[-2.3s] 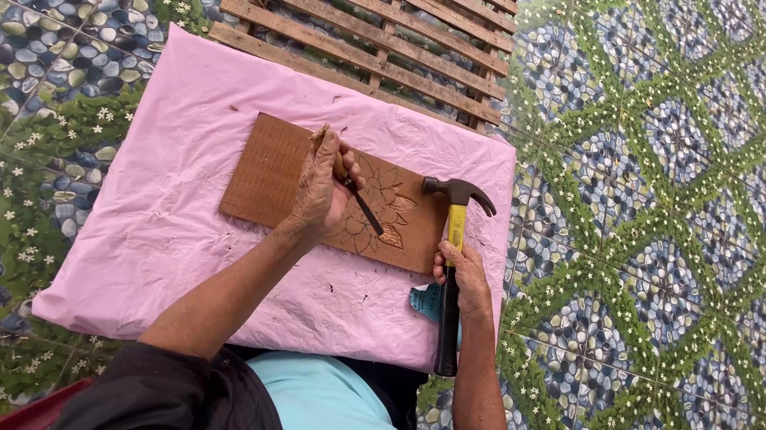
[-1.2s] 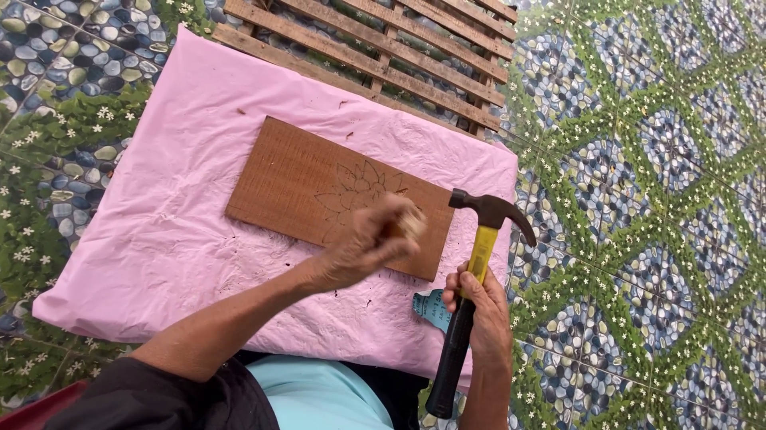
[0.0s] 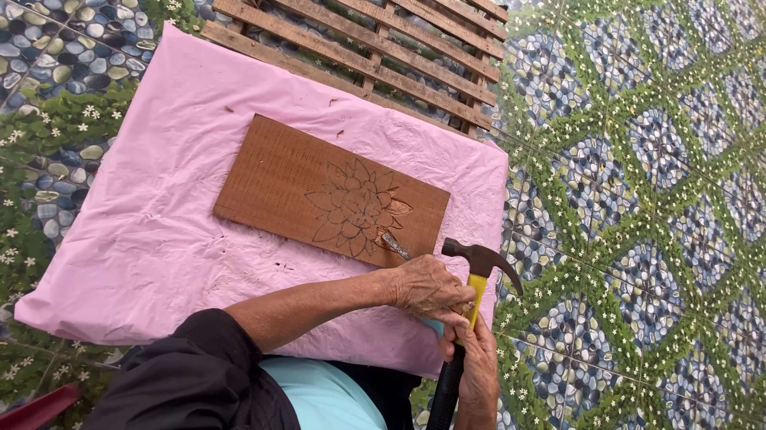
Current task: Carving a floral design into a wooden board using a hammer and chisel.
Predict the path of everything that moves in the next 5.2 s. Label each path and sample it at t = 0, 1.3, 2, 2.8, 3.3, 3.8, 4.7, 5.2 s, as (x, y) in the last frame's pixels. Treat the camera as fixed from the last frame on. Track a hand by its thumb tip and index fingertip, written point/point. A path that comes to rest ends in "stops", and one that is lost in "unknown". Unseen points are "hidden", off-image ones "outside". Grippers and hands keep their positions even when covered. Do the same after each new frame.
claw hammer with yellow and black handle: (473, 299) (511, 342) (513, 371) (507, 373) (487, 357) (507, 359) (482, 340) (509, 344)
wooden-handled chisel: (427, 277) (426, 270) (423, 266) (425, 266) (425, 262) (425, 258) (419, 248) (415, 246)
left hand: (465, 325)/(451, 299) (468, 300)/(453, 290) (458, 283)/(452, 281) (463, 282)/(456, 278) (469, 273)/(458, 268) (466, 263)/(455, 264) (454, 249)/(452, 248) (449, 247)/(445, 249)
right hand: (460, 323)/(454, 319) (494, 359)/(487, 348) (483, 388)/(479, 380) (476, 387)/(474, 382) (463, 375)/(459, 368) (482, 370)/(478, 368) (466, 353)/(457, 350) (491, 350)/(484, 357)

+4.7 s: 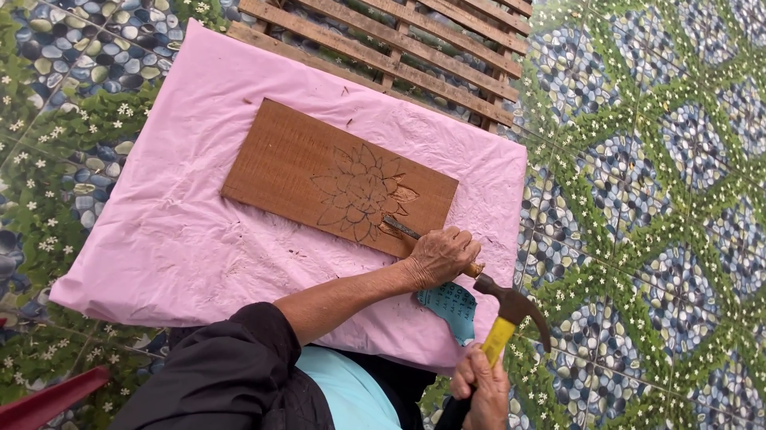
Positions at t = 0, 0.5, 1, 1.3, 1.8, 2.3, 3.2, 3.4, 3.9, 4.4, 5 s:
claw hammer with yellow and black handle: (496, 340) (523, 345) (493, 334) (513, 338) (491, 334) (524, 340) (504, 335) (493, 325) (499, 308) (504, 314) (517, 311)
wooden-handled chisel: (432, 246) (429, 244) (427, 243) (427, 245) (426, 243) (426, 244) (425, 239) (428, 230) stops
left hand: (468, 247)/(466, 246) (463, 246)/(459, 247) (465, 251)/(456, 247) (466, 255)/(461, 248) (463, 255)/(459, 243) (464, 261)/(461, 245) (462, 251)/(460, 241) stops
right hand: (480, 353)/(471, 349) (505, 350)/(498, 357) (479, 346)/(469, 344) (497, 346)/(491, 347) (479, 347)/(469, 347) (507, 349)/(500, 352) (491, 343)/(480, 343) (484, 337)/(473, 337) (490, 318)/(479, 320) (496, 323)/(484, 325) (510, 317)/(498, 320)

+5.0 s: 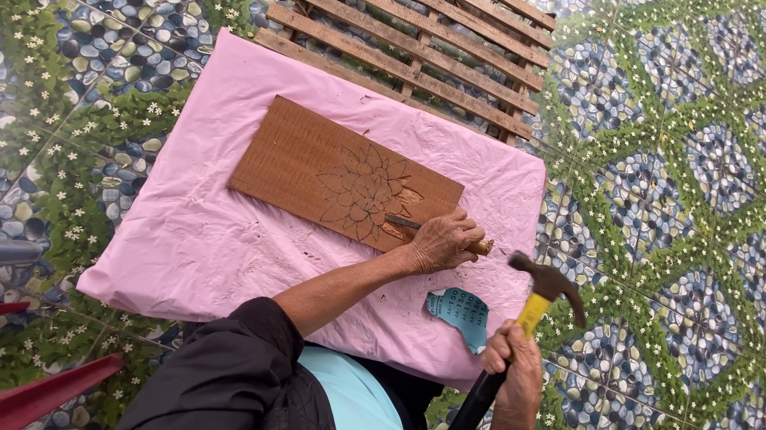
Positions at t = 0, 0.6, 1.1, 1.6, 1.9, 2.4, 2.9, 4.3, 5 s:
claw hammer with yellow and black handle: (527, 320) (527, 319) (513, 323) (513, 326) (502, 327) (515, 330) (514, 333) (452, 270) (463, 266)
wooden-handled chisel: (437, 233) (440, 237) (438, 240) (436, 239) (433, 240) (431, 237) (351, 194) (240, 186) (363, 172)
left hand: (475, 255)/(472, 242) (480, 262)/(476, 248) (478, 267)/(476, 252) (472, 267)/(469, 251) (469, 265)/(465, 253) (469, 261)/(467, 248) (404, 183)/(398, 192) (274, 181)/(271, 172) (371, 160)/(380, 150)
right hand: (520, 327)/(507, 329) (518, 326)/(505, 329) (502, 330)/(492, 331) (505, 337)/(491, 339) (494, 338)/(482, 342) (504, 341)/(490, 344) (497, 341)/(490, 338) (452, 283)/(438, 284) (457, 267)/(450, 267)

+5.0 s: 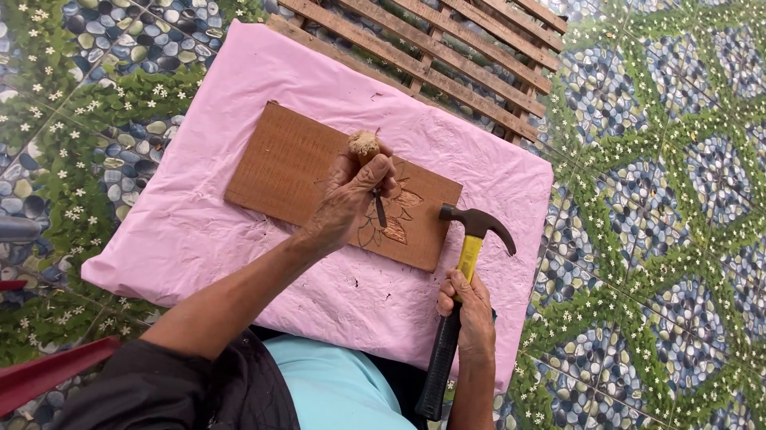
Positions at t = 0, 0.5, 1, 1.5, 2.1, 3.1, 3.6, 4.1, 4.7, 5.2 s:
claw hammer with yellow and black handle: (463, 272) (462, 270) (463, 269) (463, 269) (465, 268) (466, 270) (488, 282) (531, 328) (502, 284) (511, 257)
wooden-handled chisel: (371, 177) (354, 177) (341, 180) (348, 180) (430, 269) (423, 265) (426, 261) (420, 236) (415, 221) (412, 210)
left hand: (381, 166)/(389, 155) (348, 145)/(345, 140) (331, 148)/(320, 147) (342, 157)/(333, 146) (466, 302)/(468, 288) (455, 304)/(460, 283) (455, 283)/(451, 274) (443, 249)/(438, 243) (439, 232)/(435, 224) (429, 222)/(428, 204)
right hand: (457, 273)/(450, 273) (456, 271)/(450, 273) (456, 271)/(450, 274) (458, 274)/(450, 272) (453, 291)/(454, 276) (461, 278)/(453, 273) (475, 291)/(469, 288) (509, 348)/(511, 334) (495, 306)/(497, 295) (499, 281)/(498, 278)

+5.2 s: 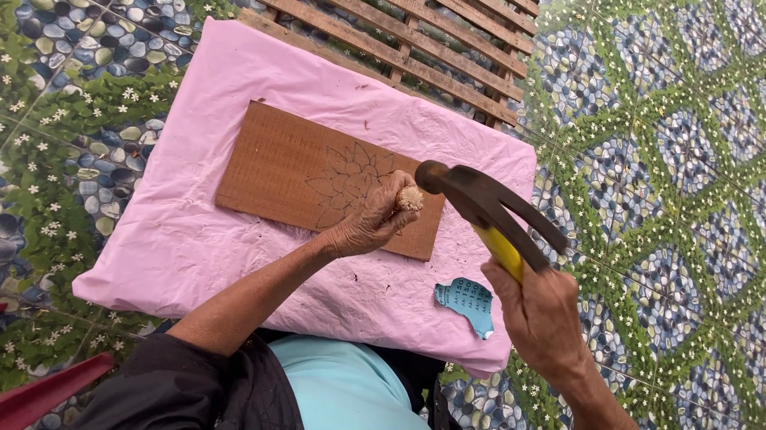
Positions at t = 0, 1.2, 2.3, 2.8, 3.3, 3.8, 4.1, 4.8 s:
claw hammer with yellow and black handle: (503, 245) (466, 205) (475, 203) (498, 223) (496, 229) (495, 232) (493, 234) (483, 242)
wooden-handled chisel: (402, 203) (391, 190) (357, 189) (359, 186) (371, 193) (380, 201) (381, 204) (393, 205)
left hand: (419, 214)/(417, 196) (412, 198)/(405, 186) (369, 163)/(359, 173) (357, 155)/(350, 164) (402, 193)/(391, 202) (412, 201)/(401, 207) (416, 200)/(403, 207) (420, 215)/(420, 192)
right hand: (492, 270)/(490, 266) (473, 230)/(484, 233) (474, 228)/(481, 237) (487, 248)/(488, 266) (490, 252)/(487, 268) (490, 255)/(486, 271) (487, 255)/(484, 273) (481, 261)/(491, 237)

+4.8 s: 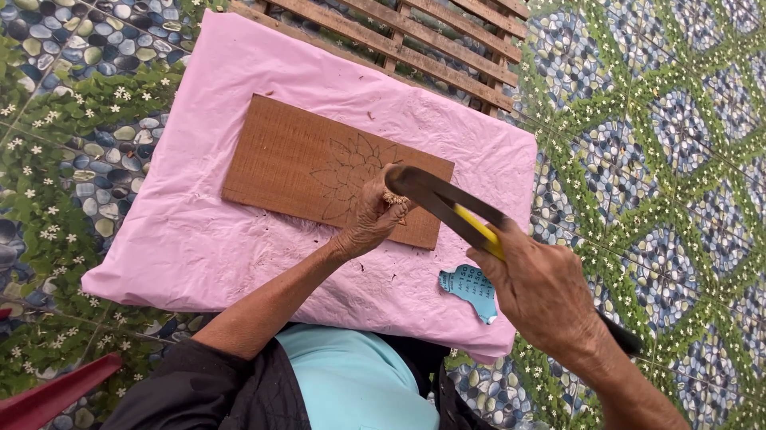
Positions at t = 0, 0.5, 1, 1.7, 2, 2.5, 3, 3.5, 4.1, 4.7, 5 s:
claw hammer with yellow and black handle: (481, 232) (478, 232) (478, 209) (484, 212) (480, 219) (481, 218) (485, 220) (486, 222) (486, 223) (492, 232) (499, 236)
wooden-handled chisel: (390, 198) (380, 195) (371, 191) (358, 191) (367, 194) (377, 198) (390, 200) (395, 199) stops
left hand: (417, 207)/(417, 184) (410, 207)/(409, 186) (398, 196)/(388, 190) (391, 190)/(375, 194) (398, 194)/(389, 192) (413, 204)/(405, 198) (423, 203)/(420, 196) (424, 206)/(424, 195) (426, 206)/(428, 194) (423, 207)/(424, 199) (424, 206)/(421, 200)
right hand: (480, 250)/(489, 227) (473, 241)/(494, 238) (482, 234)/(492, 225) (486, 239)/(493, 251) (482, 244)/(491, 256) (483, 244)/(491, 255) (486, 244)/(495, 259) (488, 245)/(492, 259) (487, 245)/(493, 260) (492, 246)/(494, 259) (493, 252)/(494, 252)

